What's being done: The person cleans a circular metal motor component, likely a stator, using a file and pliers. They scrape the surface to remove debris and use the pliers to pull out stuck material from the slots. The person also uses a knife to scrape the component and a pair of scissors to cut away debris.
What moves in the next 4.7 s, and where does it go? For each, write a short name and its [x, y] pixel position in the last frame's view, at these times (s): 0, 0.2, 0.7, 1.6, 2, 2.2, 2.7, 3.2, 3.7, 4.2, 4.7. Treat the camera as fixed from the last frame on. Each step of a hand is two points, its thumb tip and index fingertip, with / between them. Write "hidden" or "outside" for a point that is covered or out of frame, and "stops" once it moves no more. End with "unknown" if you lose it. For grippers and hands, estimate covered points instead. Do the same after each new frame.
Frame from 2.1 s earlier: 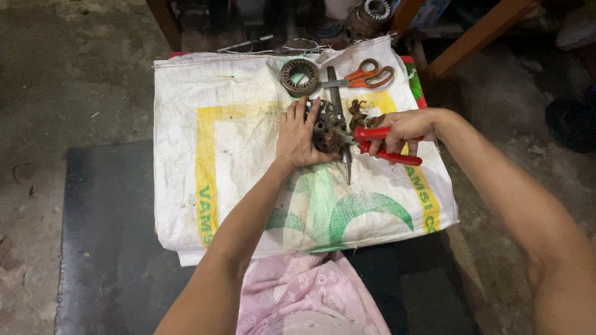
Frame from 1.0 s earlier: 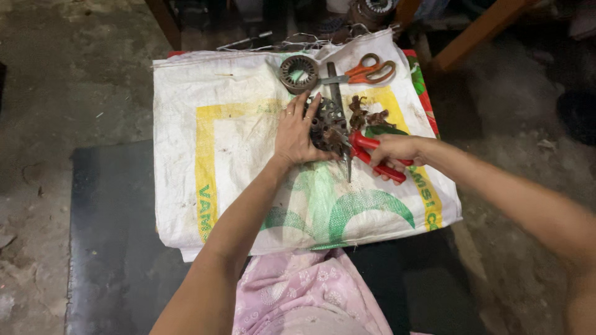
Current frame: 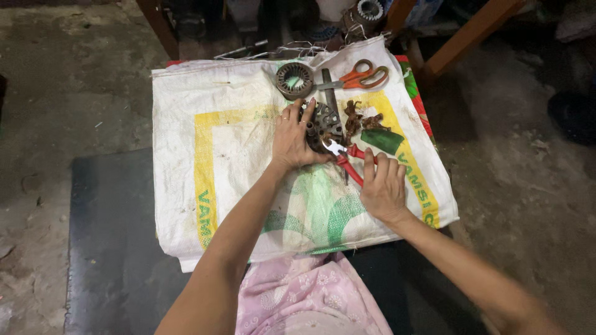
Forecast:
red-handled pliers: [356, 162] [359, 155] [380, 141] [364, 132] [367, 136] [360, 143] [360, 148] [359, 145] [357, 145] [358, 142] [388, 142]
left hand: [331, 160]/[311, 100] [333, 161]/[309, 100] [332, 160]/[308, 100] [333, 162]/[308, 101] [334, 160]/[307, 102] [336, 159]/[307, 100] [337, 158]/[308, 99] [335, 159]/[305, 99] [335, 158]/[304, 97] [333, 157]/[305, 98] [314, 125]/[297, 95]
right hand: [366, 168]/[370, 149] [371, 162]/[369, 149] [391, 174]/[392, 165] [373, 154]/[379, 144] [369, 157]/[375, 152] [362, 160]/[373, 153] [360, 168]/[371, 158] [357, 164]/[371, 155] [351, 161]/[368, 154] [353, 161]/[369, 153] [371, 150]/[381, 159]

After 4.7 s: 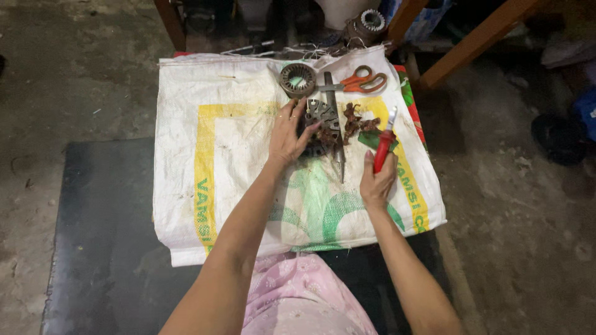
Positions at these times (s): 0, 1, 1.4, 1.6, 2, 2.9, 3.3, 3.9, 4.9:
red-handled pliers: [384, 145] [375, 143] [369, 139] [368, 133] [366, 128] [367, 138] [371, 135] [365, 131] [363, 140]
left hand: [316, 124]/[302, 95] [311, 123]/[303, 112] [312, 122]/[302, 113] [313, 122]/[302, 112] [312, 121]/[307, 114] [311, 123]/[304, 116] [311, 122]/[305, 117] stops
right hand: [368, 151]/[376, 160] [388, 156]/[383, 140] [382, 153]/[377, 136] [388, 147]/[377, 129] [387, 138]/[375, 122] [386, 155]/[378, 154] [392, 154]/[390, 140] [381, 143]/[385, 135] [383, 148]/[373, 142]

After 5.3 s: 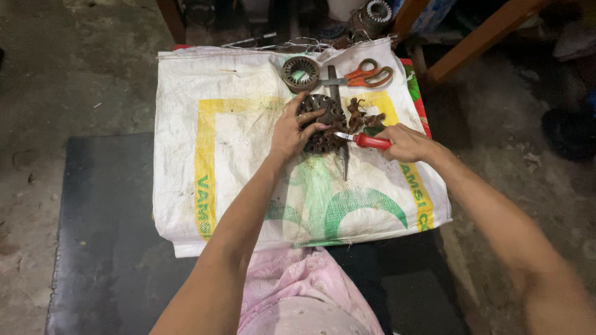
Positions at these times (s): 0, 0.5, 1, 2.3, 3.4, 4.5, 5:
red-handled pliers: [372, 141] [367, 146] [369, 144] [362, 145] [371, 140] [365, 139] [372, 156]
left hand: [324, 127]/[322, 112] [319, 126]/[316, 111] [318, 122]/[310, 111] [336, 158]/[303, 86] [334, 151]/[301, 93] [338, 151]/[297, 94] [336, 152]/[296, 94]
right hand: [391, 158]/[388, 153] [384, 160]/[374, 154] [382, 163]/[380, 147] [373, 154]/[371, 131] [393, 155]/[376, 134] [386, 153]/[386, 139] [373, 171]/[373, 163]

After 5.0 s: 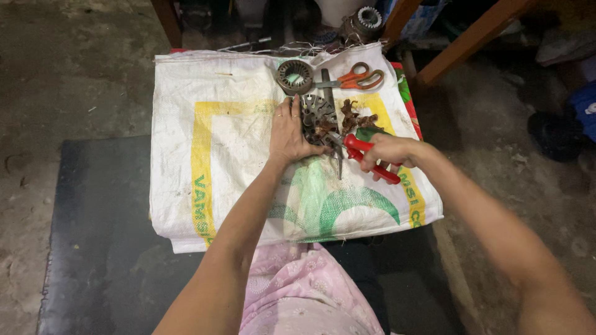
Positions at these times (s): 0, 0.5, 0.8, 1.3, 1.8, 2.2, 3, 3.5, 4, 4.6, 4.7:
red-handled pliers: [364, 154] [363, 150] [361, 150] [360, 148] [361, 142] [357, 156] [351, 161] [361, 144] [364, 148] [363, 155] [363, 155]
right hand: [366, 168]/[365, 161] [366, 164]/[366, 164] [364, 166]/[366, 167] [361, 160]/[364, 161] [365, 155]/[365, 157] [363, 172]/[361, 172] [358, 174]/[361, 178] [358, 154]/[366, 152] [335, 148]/[343, 141] [332, 158]/[341, 144] [325, 156]/[345, 143]

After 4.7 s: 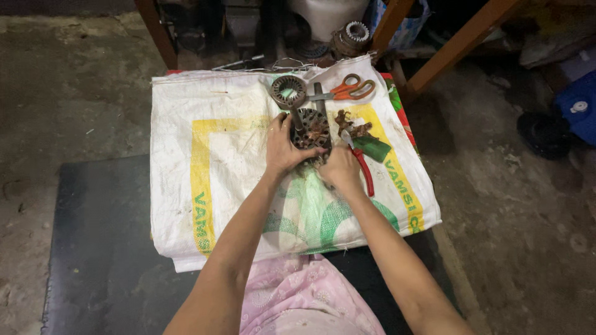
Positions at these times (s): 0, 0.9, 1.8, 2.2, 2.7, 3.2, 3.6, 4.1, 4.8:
flat metal file: [325, 128] [342, 155] [317, 134] [366, 149] [402, 164] [404, 151] [403, 161] [401, 163] [372, 165]
left hand: [323, 152]/[290, 114] [326, 162]/[288, 125] [319, 131]/[319, 127] [318, 167]/[290, 129] [321, 162]/[300, 106] [328, 167]/[304, 113] [326, 166]/[308, 112] [323, 159]/[303, 107] [322, 159]/[304, 108]
right hand: [320, 166]/[339, 153] [343, 175]/[351, 179] [330, 142]/[336, 141] [370, 155]/[376, 155] [374, 158]/[377, 147] [369, 148]/[369, 142] [370, 158]/[371, 149] [374, 158]/[373, 151] [371, 168]/[373, 164]

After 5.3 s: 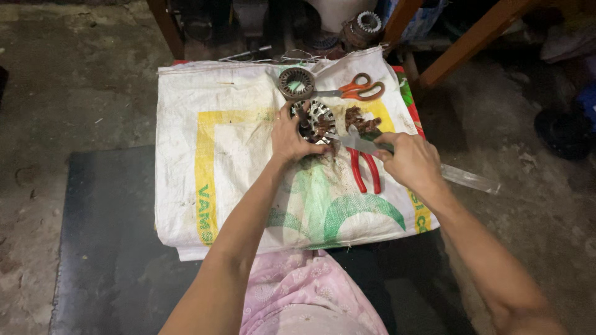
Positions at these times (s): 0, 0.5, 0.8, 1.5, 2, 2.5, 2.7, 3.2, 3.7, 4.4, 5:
flat metal file: [413, 163] [413, 156] [415, 151] [399, 165] [399, 165] [406, 161] [402, 165] [405, 161] [404, 151] [471, 125] [367, 115]
left hand: [328, 152]/[309, 100] [325, 150]/[307, 101] [327, 151]/[307, 101] [326, 149]/[302, 104] [327, 146]/[304, 100] [329, 159]/[301, 97] [333, 154]/[299, 93] [325, 148]/[298, 99] [326, 144]/[294, 99] [337, 156]/[307, 98] [323, 143]/[300, 106]
right hand: [378, 155]/[377, 144] [374, 151]/[376, 139] [373, 150]/[375, 136] [372, 160]/[373, 146] [375, 159]/[383, 152] [377, 157]/[385, 146] [371, 159]/[383, 150] [362, 154]/[381, 149] [365, 143]/[372, 141] [416, 114]/[425, 108] [361, 115]/[357, 99]

